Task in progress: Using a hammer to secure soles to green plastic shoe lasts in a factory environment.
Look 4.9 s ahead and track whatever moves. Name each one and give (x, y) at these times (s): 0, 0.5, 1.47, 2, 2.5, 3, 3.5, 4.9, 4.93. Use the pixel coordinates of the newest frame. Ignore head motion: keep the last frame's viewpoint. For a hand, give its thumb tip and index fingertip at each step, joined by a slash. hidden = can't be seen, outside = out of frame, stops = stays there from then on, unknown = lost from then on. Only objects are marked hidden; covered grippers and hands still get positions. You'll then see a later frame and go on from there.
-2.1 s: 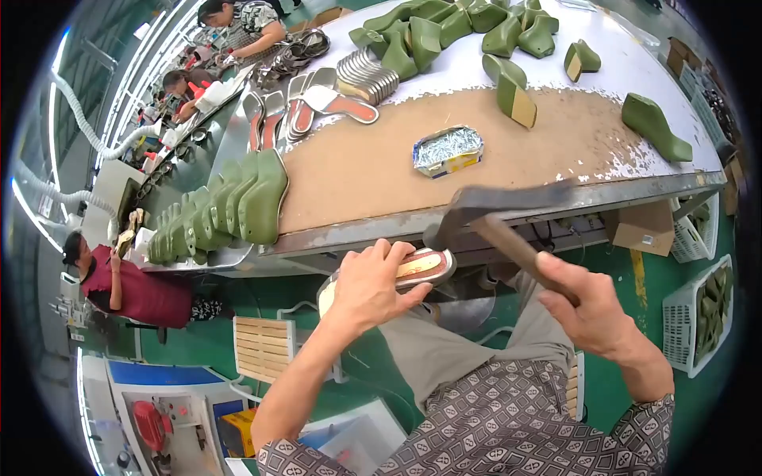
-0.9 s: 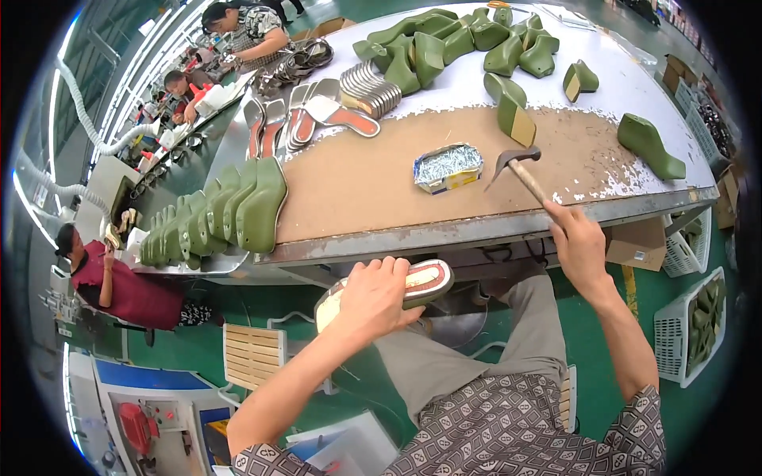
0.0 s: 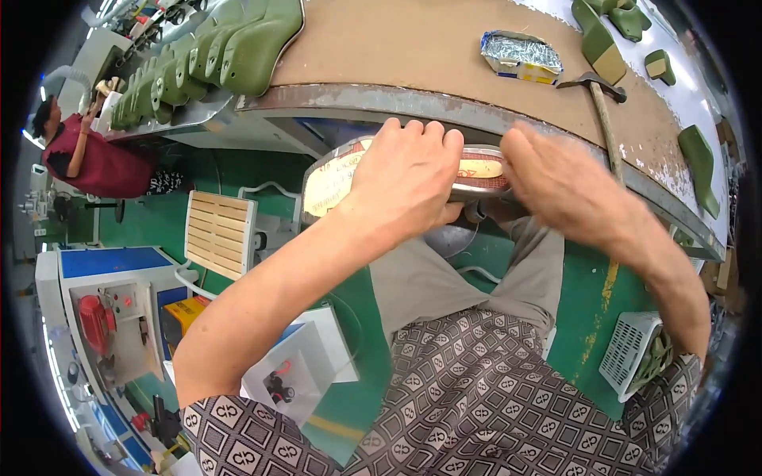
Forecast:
hammer with wooden handle: (604, 113) (604, 113) (605, 105) (639, 128) (650, 191) (627, 175) (610, 160) (582, 136) (593, 118)
green shoe last with insole attached: (405, 176) (441, 185) (456, 175) (446, 172) (435, 171) (427, 171) (422, 174) (416, 177) (411, 178)
left hand: (445, 199)/(439, 157) (490, 145)/(480, 111) (509, 62)/(501, 51) (448, 169)/(454, 158) (459, 166)/(460, 162) (464, 171)/(465, 164) (469, 185)/(458, 167) (434, 209)/(436, 164) (431, 209)/(432, 164)
right hand: (520, 168)/(525, 155) (649, 172)/(655, 158) (592, 137)/(588, 122) (643, 142)/(637, 119) (644, 216)/(644, 198) (611, 253)/(627, 205) (594, 251)/(613, 195) (590, 232)/(592, 173) (598, 218)/(602, 159)

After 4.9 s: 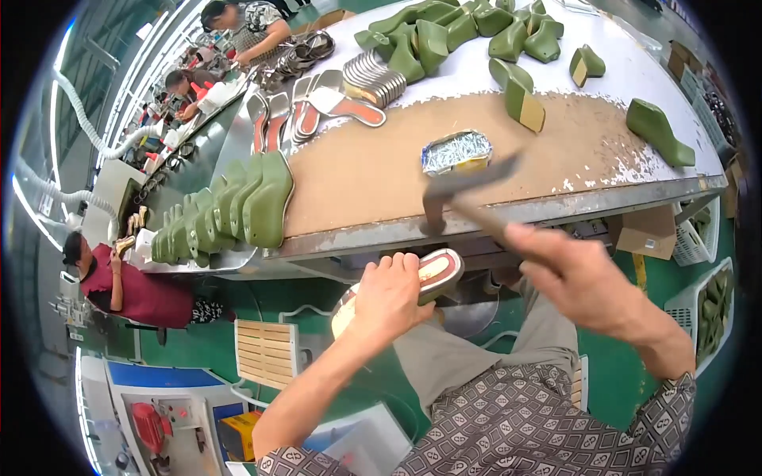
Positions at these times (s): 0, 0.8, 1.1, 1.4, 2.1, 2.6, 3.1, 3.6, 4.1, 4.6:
hammer with wooden handle: (479, 214) (498, 234) (515, 225) (490, 245) (489, 266) (593, 147) (601, 149) (622, 152) stops
green shoe last with insole attached: (399, 287) (398, 289) (397, 290) (399, 288) (398, 287) (282, 189) (312, 175) (304, 181) (297, 192) (297, 192)
green plastic shoe last: (518, 95) (518, 95) (518, 95) (518, 95) (518, 95) (518, 95) (518, 95) (525, 90) (572, 131) (574, 145)
left hand: (425, 302)/(413, 271) (429, 300)/(412, 264) (438, 295)/(397, 236) (440, 298)/(390, 231) (438, 301)/(404, 231) (288, 203)/(260, 199) (320, 197)/(296, 188) (295, 219)/(266, 198) (551, 172)/(519, 103) (367, 120)/(337, 116)
right hand: (529, 271)/(509, 230) (518, 298)/(519, 251) (531, 288)/(530, 244) (512, 302)/(511, 253) (523, 292)/(516, 279) (606, 186)/(599, 167) (616, 188)/(609, 171) (526, 117)/(530, 101) (610, 183)/(578, 150) (575, 204)/(567, 165)

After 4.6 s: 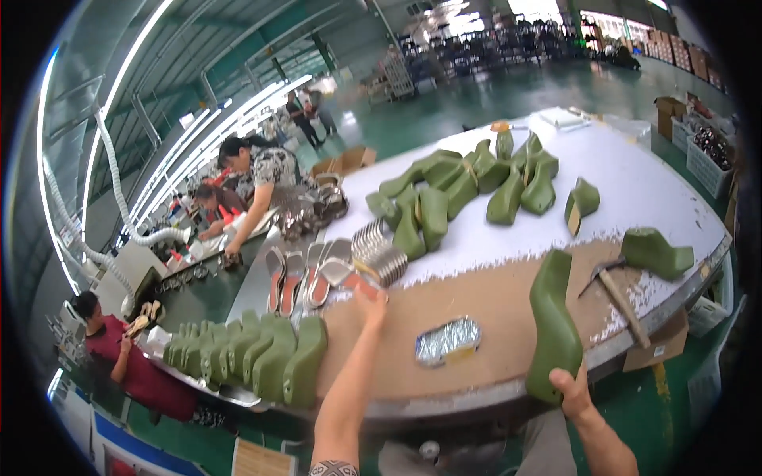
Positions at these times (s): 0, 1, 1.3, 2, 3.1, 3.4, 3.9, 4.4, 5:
green plastic shoe last: (554, 327) (363, 449) (384, 460) (380, 445) (362, 464) (362, 467) (362, 466) (363, 465) (347, 463)
red and silver insole: (354, 278) (386, 392) (392, 409) (380, 445) (372, 437) (373, 437) (375, 437) (378, 438) (371, 444)
left hand: (380, 288)/(354, 281) (353, 429)/(386, 405) (364, 447)/(396, 415) (329, 429)/(318, 408) (459, 324)/(458, 322) (459, 327)/(458, 324) (456, 317)/(448, 316) (444, 335)/(444, 338) (403, 422)/(397, 419)
right hand: (555, 375)/(557, 331) (401, 475)/(405, 428) outside/(445, 443) (429, 449)/(408, 439) (429, 448)/(419, 433) (430, 448)/(419, 432) (434, 448)/(419, 432) (431, 446)/(419, 432) (527, 385)/(538, 359)

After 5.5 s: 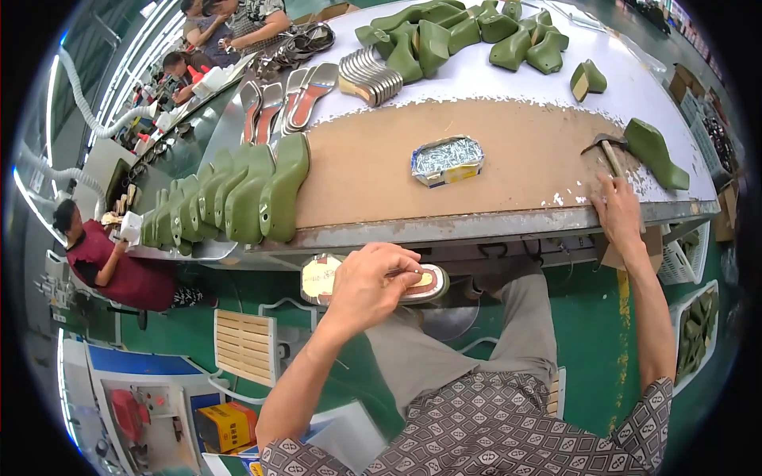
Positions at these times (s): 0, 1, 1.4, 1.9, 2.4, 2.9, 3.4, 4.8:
hammer with wooden handle: (612, 161) (533, 234) (518, 238) (498, 266) (500, 230) (607, 233) (476, 273) (580, 167)
green plastic shoe last: (375, 283) (374, 282) (375, 282) (375, 285) (374, 288) (375, 285) (374, 287) (314, 186)
red and silver insole: (375, 280) (374, 277) (375, 277) (376, 281) (373, 283) (375, 280) (374, 282) (334, 195)
left hand: (413, 277)/(412, 273) (418, 278)/(414, 270) (407, 294)/(398, 258) (406, 302)/(403, 264) (405, 301)/(403, 266) (408, 302)/(405, 265) (408, 302)/(399, 241) (313, 209)/(293, 214)
right hand: (600, 198)/(600, 174) (551, 307)/(556, 260) (548, 307)/(548, 260) (528, 321)/(524, 281) (531, 293)/(530, 248) (574, 307)/(611, 272) (498, 329)/(502, 286) (590, 206)/(587, 198)

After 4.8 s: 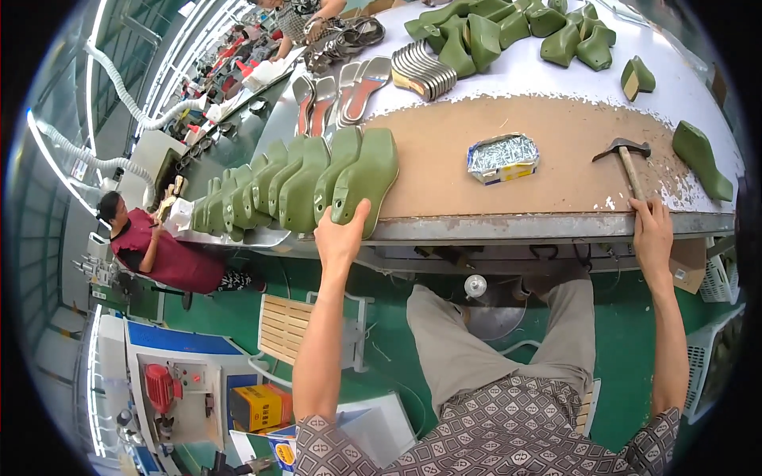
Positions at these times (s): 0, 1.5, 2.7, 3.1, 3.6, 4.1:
red and silver insole: (363, 90) (341, 35) (396, 152) (393, 148) (400, 129) (401, 159)
green plastic shoe last: (700, 159) (687, 150) (692, 132) stops
green plastic shoe last: (596, 48) (596, 48) (596, 48) (596, 48) (589, 42) (570, 99)
green plastic shoe last: (560, 44) (560, 44) (560, 44) (560, 44) (560, 44) (535, 127)
left hand: (367, 204)/(347, 208) (355, 61)/(357, 69) (391, 208)/(377, 199) (390, 216)/(381, 208) (390, 216)/(376, 204) (396, 203)/(397, 193)
right hand: (639, 212)/(636, 203) (676, 133)/(688, 135) (669, 223)/(671, 221) (582, 53)/(595, 49) (562, 52)/(571, 38) (567, 112)/(583, 87)

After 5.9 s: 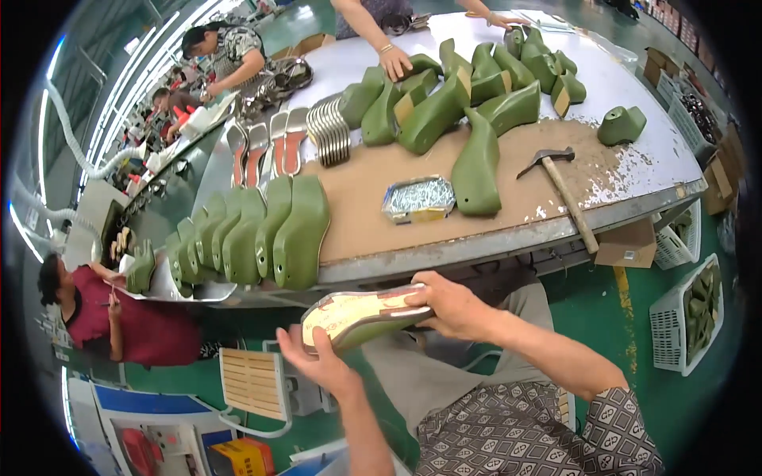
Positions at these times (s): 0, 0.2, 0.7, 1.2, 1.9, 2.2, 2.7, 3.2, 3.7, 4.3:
hammer with wooden handle: (560, 184) (560, 184) (560, 184) (560, 184) (560, 184) (560, 184) (560, 207) (492, 272) (487, 255) (487, 235)
left hand: (315, 329)/(296, 313) (395, 217)/(397, 203) (401, 193)/(394, 192) (403, 190)/(399, 192) (370, 295)/(363, 274) (403, 299)/(402, 296) (405, 297)/(405, 294) (403, 296)/(402, 292) (412, 299)/(407, 295) (416, 298)/(409, 294)
right hand: (419, 325)/(407, 297) (421, 324)/(413, 296) (413, 327)/(397, 297) (414, 319)/(398, 297) (417, 326)/(402, 298) (549, 211)/(558, 186) (577, 251)/(572, 222) (531, 320)/(519, 289) (535, 312)/(522, 278) (536, 301)/(522, 267)

